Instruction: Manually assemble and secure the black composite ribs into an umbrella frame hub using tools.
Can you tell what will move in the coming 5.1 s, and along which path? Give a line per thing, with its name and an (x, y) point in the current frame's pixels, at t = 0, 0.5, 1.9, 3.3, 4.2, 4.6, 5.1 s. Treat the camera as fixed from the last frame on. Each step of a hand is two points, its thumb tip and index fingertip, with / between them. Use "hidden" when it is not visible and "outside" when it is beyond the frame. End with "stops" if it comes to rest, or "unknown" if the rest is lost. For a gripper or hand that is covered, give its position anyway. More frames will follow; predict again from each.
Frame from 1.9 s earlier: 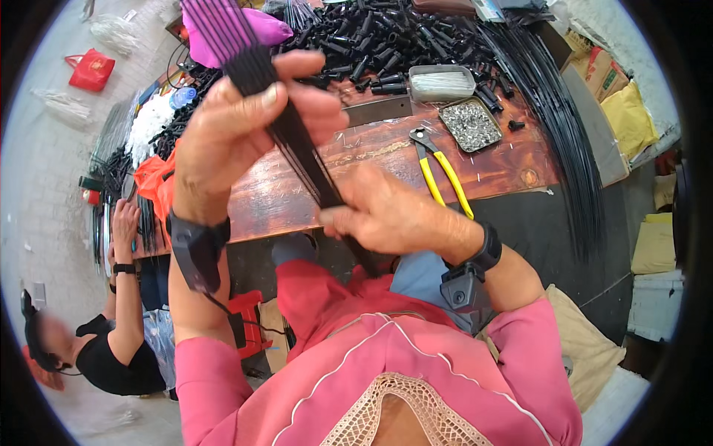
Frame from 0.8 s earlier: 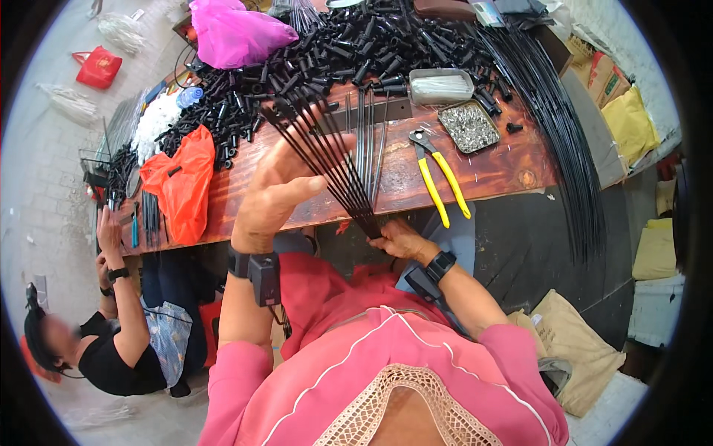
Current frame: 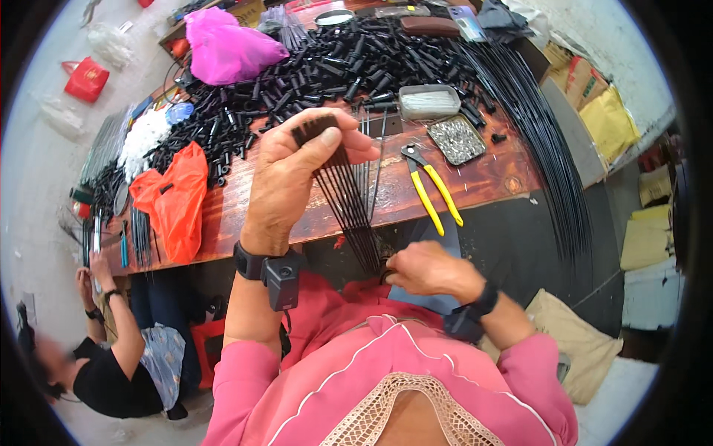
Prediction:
bundle of black umbrella ribs: (348, 203) (350, 200) (344, 207) (351, 208) (359, 202) stops
long thin metal wire: hidden hidden (355, 114) (367, 119) (369, 118) (363, 118) (345, 125)
left hand: (334, 127)/(349, 121) (339, 154)/(354, 145) (341, 134)/(354, 121) (364, 151)/(376, 133) (369, 150)/(373, 144) (369, 146)/(376, 143) (377, 147)/(385, 148)
right hand: (394, 282)/(401, 273) (382, 148)/(381, 143) (415, 125)/(370, 109) (402, 112)/(368, 114) (398, 113)/(370, 113) (402, 111)/(374, 109) (368, 118)/(333, 95)

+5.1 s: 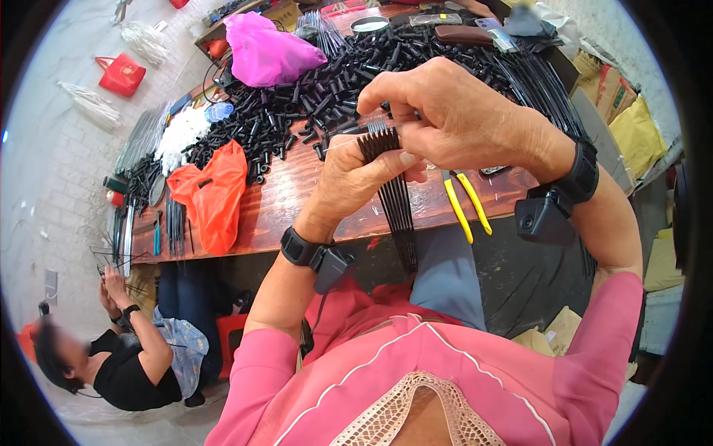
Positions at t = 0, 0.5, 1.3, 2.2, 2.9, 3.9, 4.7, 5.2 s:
bundle of black umbrella ribs: (396, 203) (390, 193) (375, 235) (383, 222) (386, 235) hidden (386, 240) (386, 240)
long thin metal wire: (381, 130) (368, 124) (365, 291) (356, 235) (373, 307) hidden (353, 318) (354, 312)
left hand: (411, 153)/(418, 153) (395, 132)/(407, 133) (408, 194)/(403, 156) (413, 189)/(399, 150) (417, 191)/(401, 151) unknown
right hand: (403, 125)/(371, 102) (393, 227)/(396, 201) (374, 263)/(377, 250) (475, 106)/(473, 103) (424, 125)/(406, 120) (419, 123)/(399, 120) stops

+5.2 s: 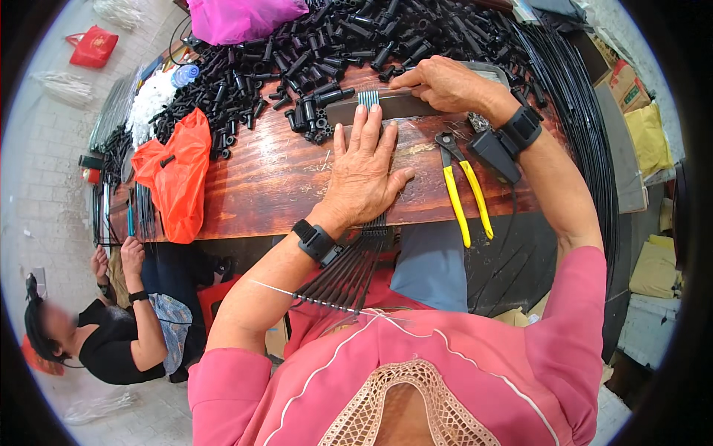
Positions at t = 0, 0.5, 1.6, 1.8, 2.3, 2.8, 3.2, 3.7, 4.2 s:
right hand: (418, 90)/(393, 84) (418, 89)/(394, 84) (423, 86)/(395, 81) (421, 84)/(398, 81) (414, 84)/(397, 82) (409, 85)/(396, 80) (406, 83)/(394, 77) (401, 87)/(390, 80) (397, 90)/(388, 85)

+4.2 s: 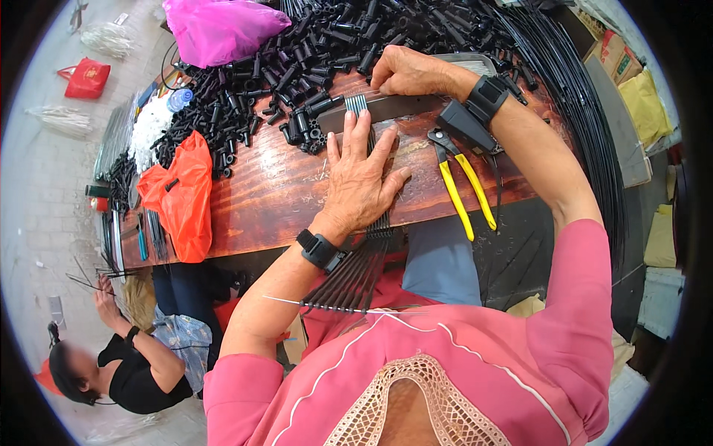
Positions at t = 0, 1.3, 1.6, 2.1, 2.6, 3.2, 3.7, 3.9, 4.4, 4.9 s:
long thin metal wire: (343, 309) (349, 284) (342, 288) (328, 300) (329, 300) (331, 301) (337, 300) (339, 299) hidden hidden
short metal pin: hidden hidden (435, 65) (379, 87) stops
right hand: (386, 92)/(377, 87) (472, 65)/(473, 63) (444, 66)/(442, 60) (409, 85)/(383, 81) (406, 85)/(381, 83) (409, 85)/(380, 82) (406, 82)/(377, 80) stops

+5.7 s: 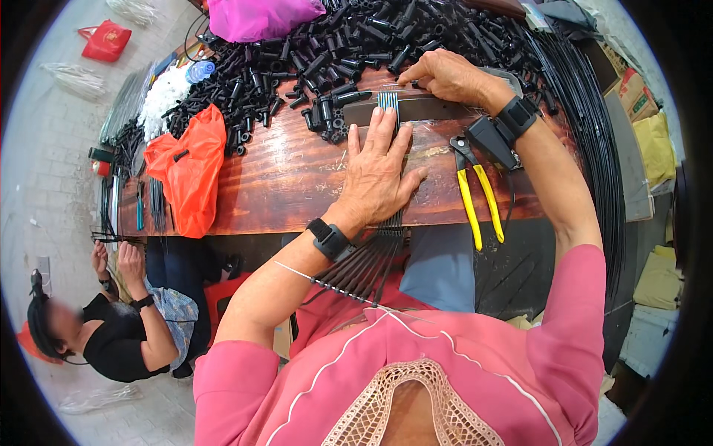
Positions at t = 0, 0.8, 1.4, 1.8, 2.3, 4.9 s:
bundle of black umbrella ribs: hidden (386, 228) (387, 228) (386, 215) (382, 193) (388, 207)
long thin metal wire: hidden (345, 299) (353, 296) (372, 245) (374, 194) (382, 223)
right hand: (432, 82)/(401, 77) (423, 80)/(400, 77) (400, 82)/(382, 70) (447, 163)/(429, 146) (369, 242)/(363, 210) (377, 235)/(377, 224)

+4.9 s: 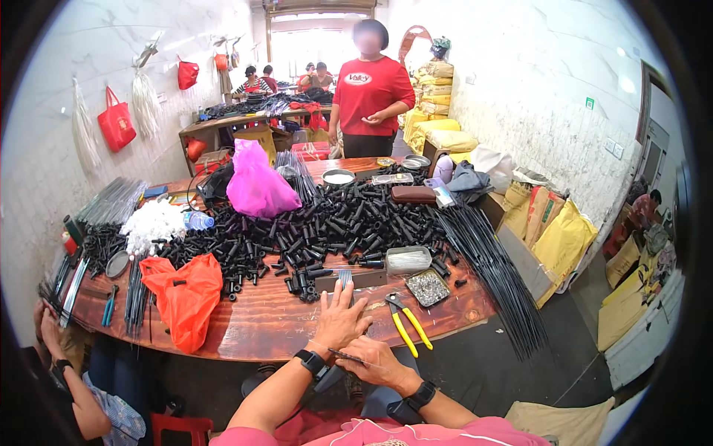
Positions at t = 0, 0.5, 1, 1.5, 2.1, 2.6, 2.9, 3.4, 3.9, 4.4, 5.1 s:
bundle of black umbrella ribs: (346, 343) (344, 343) (358, 314) (387, 240) (288, 309) (286, 329) (287, 340) (356, 342) (337, 360) (323, 355) (347, 373)
right hand: (340, 363)/(339, 356) (339, 362)/(342, 355) (351, 333)/(352, 326) (378, 240)/(377, 239) (361, 266)/(359, 275) (312, 357)/(301, 329) (346, 306)/(335, 306) (364, 283)/(360, 286) (323, 368)/(320, 359) (318, 381)/(313, 377) (331, 364)/(326, 371)

